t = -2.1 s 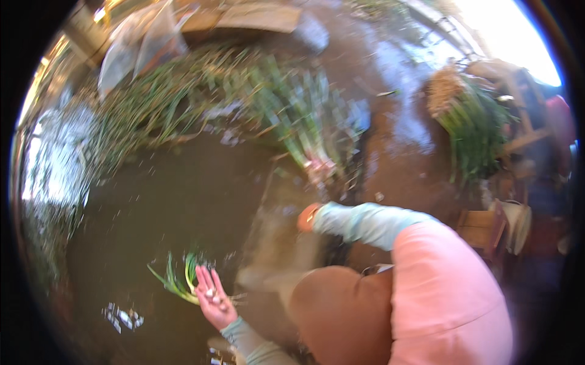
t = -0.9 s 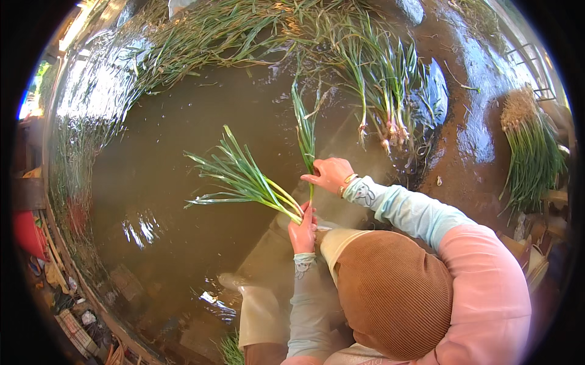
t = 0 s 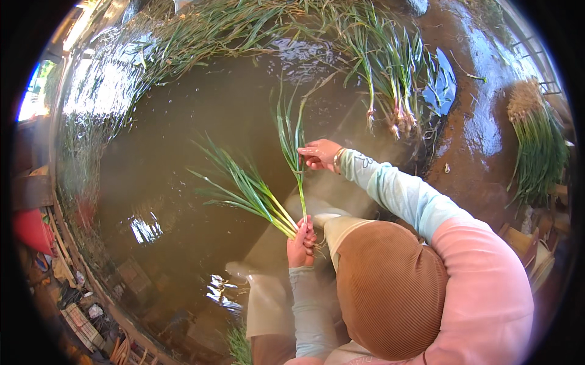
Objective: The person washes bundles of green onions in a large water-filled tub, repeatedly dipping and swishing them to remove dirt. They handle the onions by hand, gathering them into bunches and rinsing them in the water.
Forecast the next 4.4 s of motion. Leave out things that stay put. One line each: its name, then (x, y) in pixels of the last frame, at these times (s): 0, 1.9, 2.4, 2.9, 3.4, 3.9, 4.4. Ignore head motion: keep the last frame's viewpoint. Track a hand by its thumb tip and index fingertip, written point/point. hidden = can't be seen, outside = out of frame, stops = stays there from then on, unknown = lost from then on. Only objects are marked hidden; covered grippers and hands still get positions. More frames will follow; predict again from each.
bunch of green onions: (261, 203) (267, 229) (270, 235) (233, 232) (250, 202) (253, 201) (255, 209)
single green onion: (296, 164) (307, 197) (302, 207) hidden hidden hidden hidden
single green onion: (368, 75) (368, 75) (368, 75) (356, 63) (283, 161) (282, 166) (270, 168)
left hand: (305, 225)/(308, 217) (309, 251)/(312, 244) (311, 254)/(311, 252) (259, 241)/(262, 238) (302, 214)/(302, 209) (303, 214)/(303, 217) (295, 220)/(296, 221)
right hand: (301, 147)/(301, 155) (275, 107)/(278, 116) (316, 70)/(316, 58) (351, 89)/(356, 92) (293, 185)/(303, 185) (295, 170)/(294, 178) (283, 166)/(282, 156)

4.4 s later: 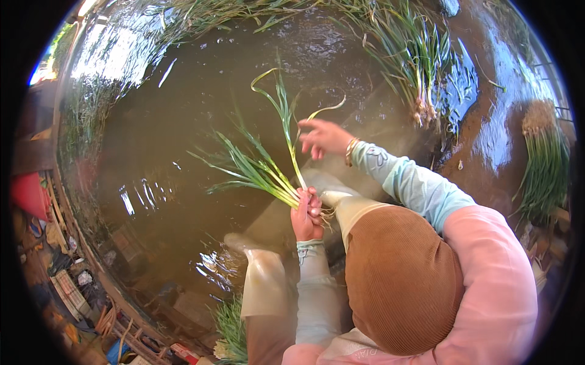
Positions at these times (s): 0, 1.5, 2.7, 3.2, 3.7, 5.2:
bunch of green onions: (265, 177) (273, 200) (271, 209) (194, 197) (251, 185) (272, 182)
single green onion: (288, 135) (300, 159) (294, 177) hidden hidden hidden
single green onion: hidden hidden hidden hidden (404, 50) (304, 138)
left hand: (306, 194)/(307, 195) (311, 223)/(308, 227) (294, 244)/(298, 231) (231, 230)/(229, 218) (294, 203)/(293, 199) (314, 208)/(316, 205)
right hand: (302, 136)/(299, 126) (286, 127)/(293, 122) (321, 94)/(321, 97) (353, 61)/(346, 60) (388, 75)/(387, 75) (323, 113)/(323, 117)

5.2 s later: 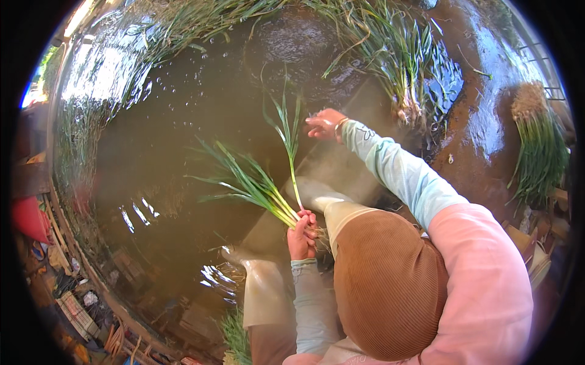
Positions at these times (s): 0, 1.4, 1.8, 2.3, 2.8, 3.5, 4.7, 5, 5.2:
bunch of green onions: (261, 193) (275, 202) (274, 206) (273, 201) (273, 203) (211, 202) (258, 187) stops
single green onion: (290, 148) (308, 162) (320, 171) (323, 172) (321, 175) hidden hidden hidden hidden
left hand: (305, 216)/(307, 213) (316, 229)/(317, 226) (316, 237)/(317, 235) (316, 239)/(316, 236) (315, 241)/(316, 238) (245, 241)/(240, 227) (306, 205)/(305, 204) (309, 205)/(307, 204) (313, 206)/(311, 204)
right hand: (306, 120)/(307, 124) (325, 111)/(324, 109) (329, 104)/(332, 103) (335, 93)/(334, 92) (294, 122)/(301, 118) (358, 122)/(363, 126) (293, 177)/(302, 178) (296, 149)/(308, 151) (291, 155)/(303, 152)

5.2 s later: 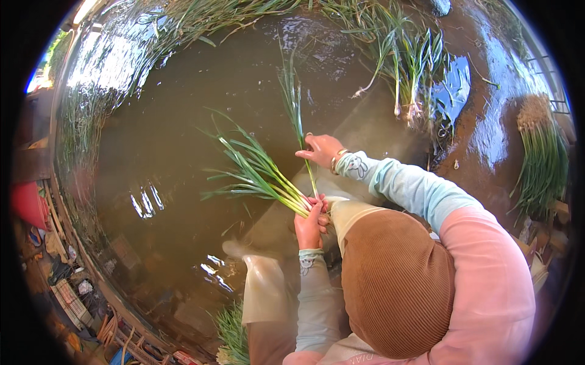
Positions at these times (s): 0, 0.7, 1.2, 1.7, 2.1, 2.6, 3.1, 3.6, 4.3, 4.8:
bunch of green onions: (269, 181) (271, 194) (271, 197) (270, 204) (267, 212) (221, 207) (232, 176) (249, 161) (256, 172) (263, 185)
single green onion: (299, 130) (295, 140) (296, 146) (289, 166) (282, 179) hidden hidden hidden hidden hidden
single green onion: (380, 62) (380, 62) (380, 62) (380, 62) (380, 62) (380, 62) (380, 62) (286, 122) (283, 135) (297, 153)
left hand: (319, 203)/(317, 202) (310, 223)/(308, 220) (303, 229)/(300, 224) (298, 249)/(294, 241) (289, 252)/(288, 246) (247, 254)/(241, 233) (268, 202)/(269, 197) (296, 189)/(292, 178) (306, 199)/(306, 195) (312, 214)/(311, 211)
right hand: (299, 151)/(312, 149) (295, 86)/(302, 95) (290, 96)/(300, 93) (299, 79)/(295, 85) (321, 24)/(319, 28) (296, 127)/(289, 125) (381, 68)/(382, 78) (293, 158)/(294, 161) (303, 132)/(302, 136) (289, 130)/(296, 136)

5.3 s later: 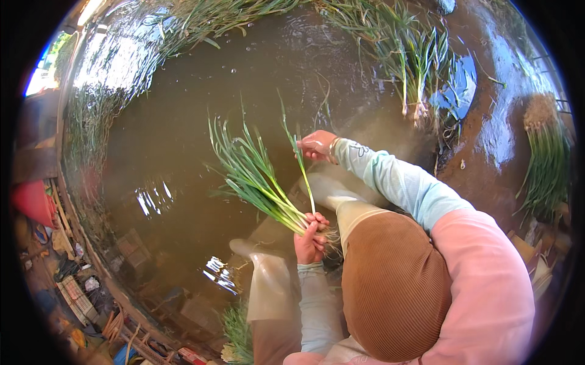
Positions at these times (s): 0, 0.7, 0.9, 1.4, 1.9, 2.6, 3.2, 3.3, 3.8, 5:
bunch of green onions: (265, 192) (222, 199) (213, 188) (267, 167) (267, 173) (277, 175) (279, 171) (278, 170) (273, 170) (242, 213)
single green onion: (404, 73) (404, 73) (407, 64) (313, 125) (313, 133) (323, 146) (327, 151) (326, 153) (317, 148) (302, 177)
left hand: (315, 221)/(312, 218) (252, 243)/(244, 217) (259, 217)/(254, 195) (314, 194)/(314, 187) (314, 201)/(317, 196) (326, 208)/(328, 205) (328, 210)/(329, 206) (328, 210)/(329, 206) (325, 204)/(327, 201) (277, 253)/(275, 247)
right hand: (297, 141)/(299, 152) (398, 65)/(402, 68) (393, 81)/(402, 83) (310, 155)/(314, 163) (327, 101)/(330, 105) (332, 67)/(337, 75) (309, 121)/(315, 117) (306, 122)/(312, 117) (314, 93)/(317, 94) (320, 96)/(328, 99)

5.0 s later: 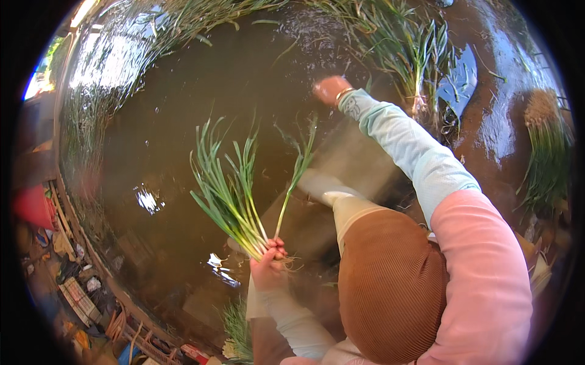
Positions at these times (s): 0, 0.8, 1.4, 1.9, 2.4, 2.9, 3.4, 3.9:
bunch of green onions: (238, 212) (174, 222) (197, 194) (224, 190) (238, 192) (202, 187) (243, 174) (256, 173)
single green onion: hidden hidden hidden hidden hidden hidden (416, 56) (388, 51)
left hand: (274, 251)/(271, 245) (210, 266)/(205, 257) (219, 250)/(217, 237) (246, 256)/(246, 246) (253, 250)/(261, 252) (229, 226)/(228, 196) (282, 202)/(278, 189) (296, 201)/(293, 193)
right hand: (315, 90)/(324, 93) (279, 54)/(272, 54) (352, 137)/(349, 137) (269, 100)/(254, 89) (287, 89)/(287, 88) (406, 70)/(412, 70) (399, 75)/(402, 79) (365, 68)/(366, 79)

